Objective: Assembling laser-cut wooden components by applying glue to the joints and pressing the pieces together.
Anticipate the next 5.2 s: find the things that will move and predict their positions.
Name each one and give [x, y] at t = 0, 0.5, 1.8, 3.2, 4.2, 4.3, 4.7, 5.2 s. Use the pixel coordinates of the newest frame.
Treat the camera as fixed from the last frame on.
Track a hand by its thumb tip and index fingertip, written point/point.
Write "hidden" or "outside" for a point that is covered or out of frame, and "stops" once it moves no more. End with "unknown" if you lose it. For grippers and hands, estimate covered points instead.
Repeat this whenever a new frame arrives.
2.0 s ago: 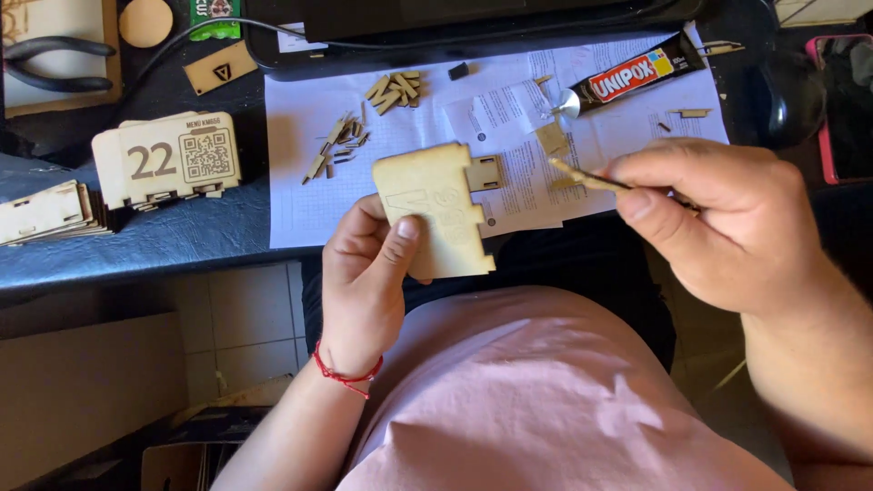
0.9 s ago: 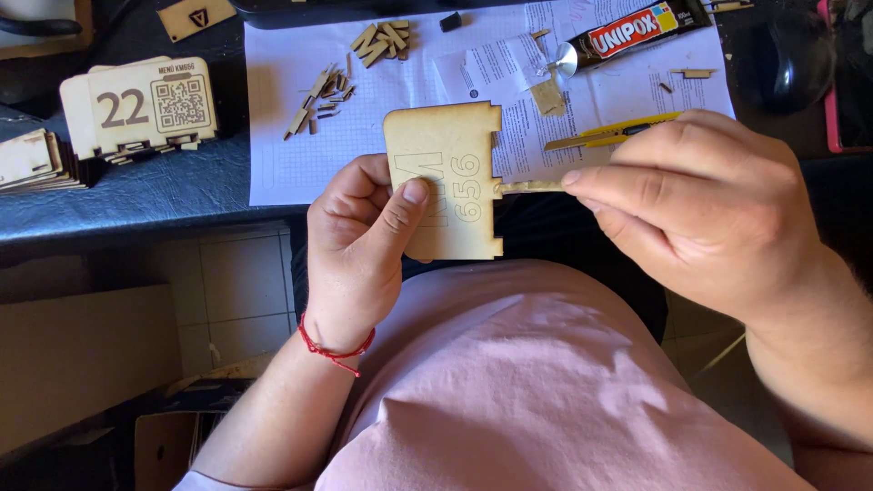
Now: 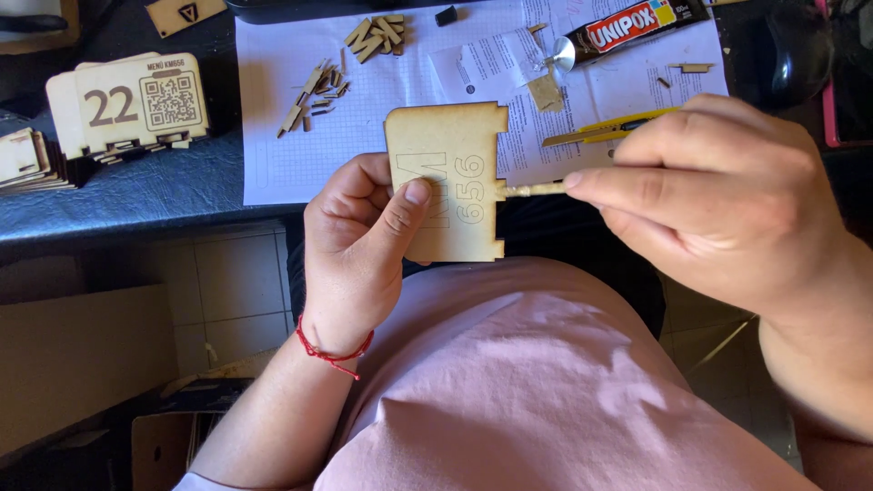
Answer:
engraved wooden panel with tabs: [446, 183] [448, 183] [410, 186] [385, 194] [428, 180] [431, 180] [432, 185] [435, 187]
thin wooden glue applicator stick: [559, 188] [569, 171] [610, 79] [560, 61] [557, 133] [556, 130] [551, 132] [556, 123]
left hand: [418, 186]/[419, 181] [424, 189]/[423, 178] [384, 191]/[384, 185] [360, 197]/[358, 198] [403, 181]/[402, 178] [406, 182]/[405, 178] [407, 189]/[411, 181] [412, 188]/[413, 184]
right hand: [581, 170]/[576, 183] [592, 146]/[584, 163] [635, 78]/[618, 75] [586, 78]/[565, 51] [603, 122]/[574, 120] [595, 115]/[567, 115] [589, 111]/[557, 129] [588, 108]/[564, 121]

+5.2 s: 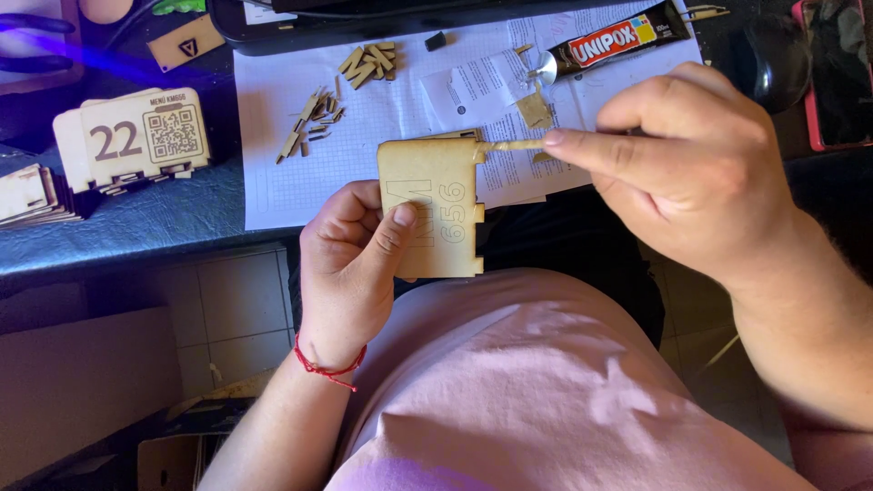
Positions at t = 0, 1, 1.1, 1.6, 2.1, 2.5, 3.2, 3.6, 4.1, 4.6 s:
engraved wooden panel with tabs: [430, 207] [427, 208] [410, 204] [382, 225] [382, 226] [381, 225] [377, 226] [376, 225] [383, 223] [405, 203]
thin wooden glue applicator stick: [543, 143] [591, 134] [616, 93] [574, 107] [566, 100] [565, 98] [561, 103] [578, 97] [634, 28] [618, 82]
left hand: [407, 210]/[408, 205] [403, 210]/[404, 205] [383, 206]/[384, 205] [358, 227]/[358, 223] [362, 228]/[360, 221] [359, 229]/[360, 219] [356, 229]/[354, 221] [356, 226]/[355, 221] [360, 225]/[361, 220] [380, 205]/[380, 207]
right hand: [573, 127]/[550, 142] [630, 120]/[604, 125] [656, 95]/[628, 89] [592, 117]/[576, 93] [582, 112]/[569, 89] [584, 109]/[571, 91] [579, 109]/[561, 93] [591, 107]/[577, 85] [665, 41]/[646, 32] [650, 90]/[618, 120]

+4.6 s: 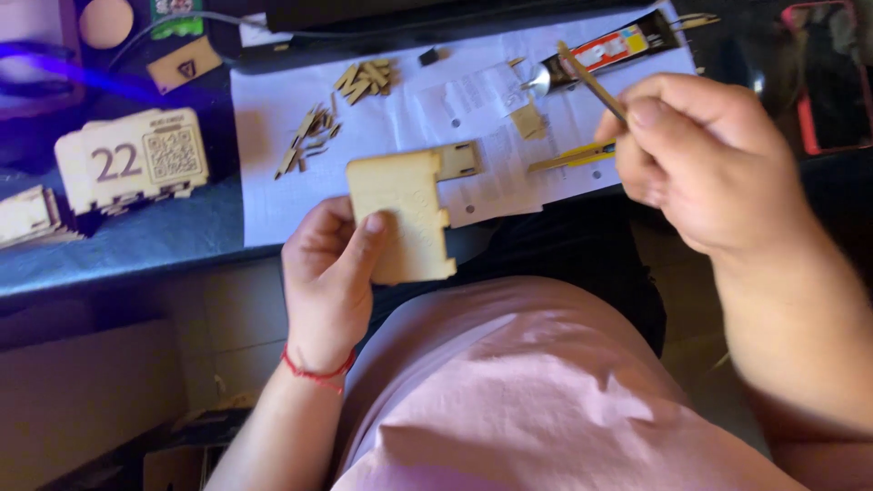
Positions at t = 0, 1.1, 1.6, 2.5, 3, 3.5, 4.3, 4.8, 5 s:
engraved wooden panel with tabs: [400, 217] [412, 195] [413, 195] [418, 206] [442, 229] [446, 234] stops
thin wooden glue applicator stick: [604, 95] [521, 241] [525, 245] [540, 235] [510, 270] [516, 284] [532, 290] [540, 267] [538, 290]
left hand: [375, 220]/[375, 221] [388, 199]/[390, 194] [388, 199]/[390, 194] [391, 210]/[401, 204] [424, 220]/[443, 214] [432, 220]/[446, 219] [436, 219]/[450, 217] stops
right hand: [636, 103]/[606, 132] [542, 222]/[545, 233] [542, 232]/[547, 231] [561, 226]/[565, 215] [534, 256]/[529, 248] [544, 273]/[540, 262] [560, 276]/[556, 275] [569, 251]/[568, 255] [565, 282]/[567, 279]

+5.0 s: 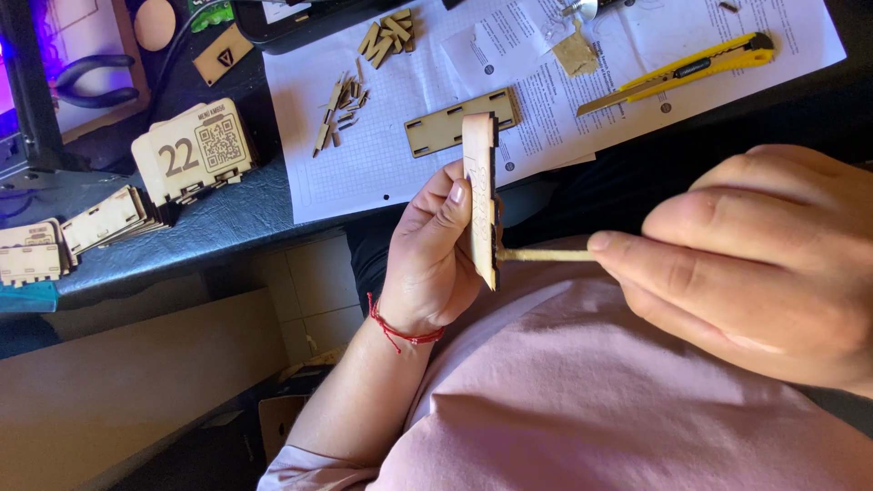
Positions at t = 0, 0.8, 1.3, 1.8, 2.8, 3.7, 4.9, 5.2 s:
engraved wooden panel with tabs: [482, 200] [454, 225] [423, 224] [423, 224] [446, 214] [433, 206] [354, 186] [410, 211]
thin wooden glue applicator stick: [570, 255] [681, 26] [613, 42] [607, 47] [669, 26] outside hidden hidden
left hand: [462, 187]/[485, 176] [446, 189]/[459, 184] [411, 208]/[428, 204] [409, 208]/[428, 203] [431, 199]/[446, 195] [419, 195]/[426, 195] [345, 176]/[362, 162] [402, 187]/[422, 189]
right hand: [603, 245]/[604, 242] [725, 10]/[701, 25] [635, 37]/[623, 48] [623, 49]/[614, 46] [691, 49]/[691, 53] outside unknown

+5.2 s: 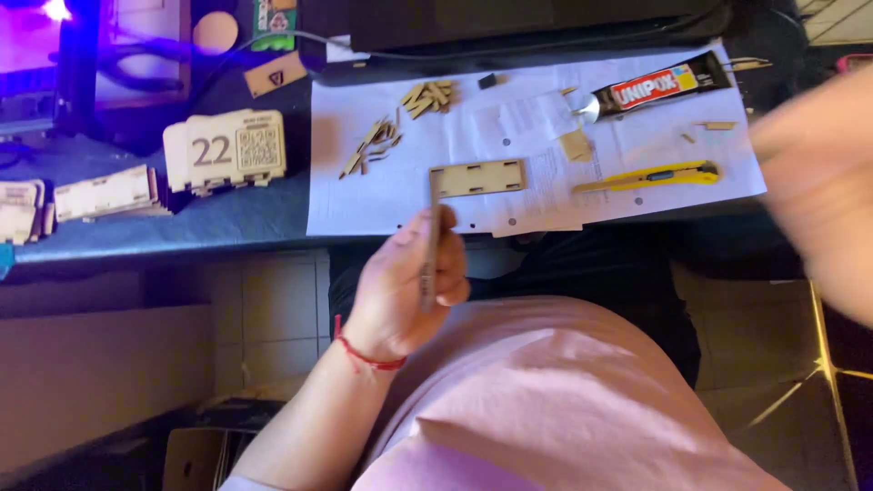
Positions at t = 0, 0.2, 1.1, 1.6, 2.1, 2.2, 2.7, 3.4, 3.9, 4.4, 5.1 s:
engraved wooden panel with tabs: [432, 240] [458, 250] [470, 249] [472, 249] [475, 250] [475, 251] [483, 257] [484, 261] [490, 259] [482, 257] [473, 262]
thin wooden glue applicator stick: hidden [560, 244] [538, 250] [545, 251] [555, 228] [555, 226] [563, 221] [576, 216] [615, 201] [738, 195] [641, 268]
left hand: [430, 218]/[448, 223] [449, 225]/[468, 234] [455, 224]/[476, 231] [452, 227]/[474, 220] [452, 229]/[472, 230] [454, 229]/[474, 228] [466, 233]/[484, 236] [468, 235]/[487, 241] [462, 238]/[481, 236] [451, 284]/[460, 288] [447, 281]/[441, 295]
right hand: [682, 189]/[658, 217] [587, 245]/[592, 227] [560, 237]/[570, 236] [572, 236]/[580, 247] [582, 217]/[581, 221] [585, 212]/[584, 217] [589, 212]/[595, 216] [607, 219]/[610, 205] [653, 199]/[651, 184] [769, 209]/[763, 181] [678, 258]/[667, 236]

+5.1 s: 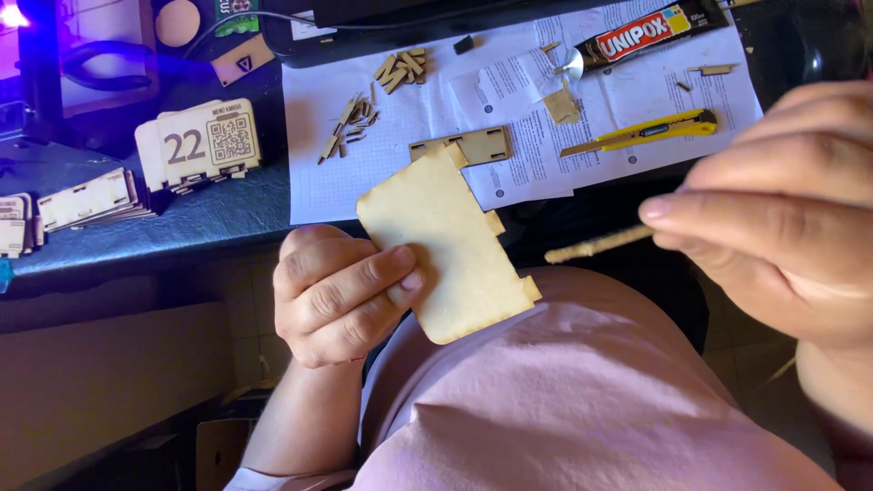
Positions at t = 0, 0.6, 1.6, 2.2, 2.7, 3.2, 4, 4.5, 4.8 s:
engraved wooden panel with tabs: [446, 245] [444, 276] [454, 290] [454, 299] [408, 316] [362, 316] [348, 269] [366, 256] [390, 250]
thin wooden glue applicator stick: [621, 239] [580, 232] [550, 175] [567, 181] [643, 169] [656, 142] [601, 100] [600, 99] [623, 85]
left hand: [421, 267]/[414, 282] [418, 292]/[409, 316] [410, 313]/[422, 329] [415, 313]/[420, 331] [368, 320]/[359, 325] [307, 328]/[304, 332] [309, 263]/[310, 283] [335, 267]/[329, 267] [359, 243]/[356, 255]
right hand: [659, 225]/[646, 202] [621, 214]/[610, 200] [581, 145]/[575, 146] [595, 166]/[603, 155] [686, 156]/[681, 139] [681, 149]/[681, 134] [613, 110]/[609, 115] [621, 98]/[601, 94] [637, 95]/[628, 102]

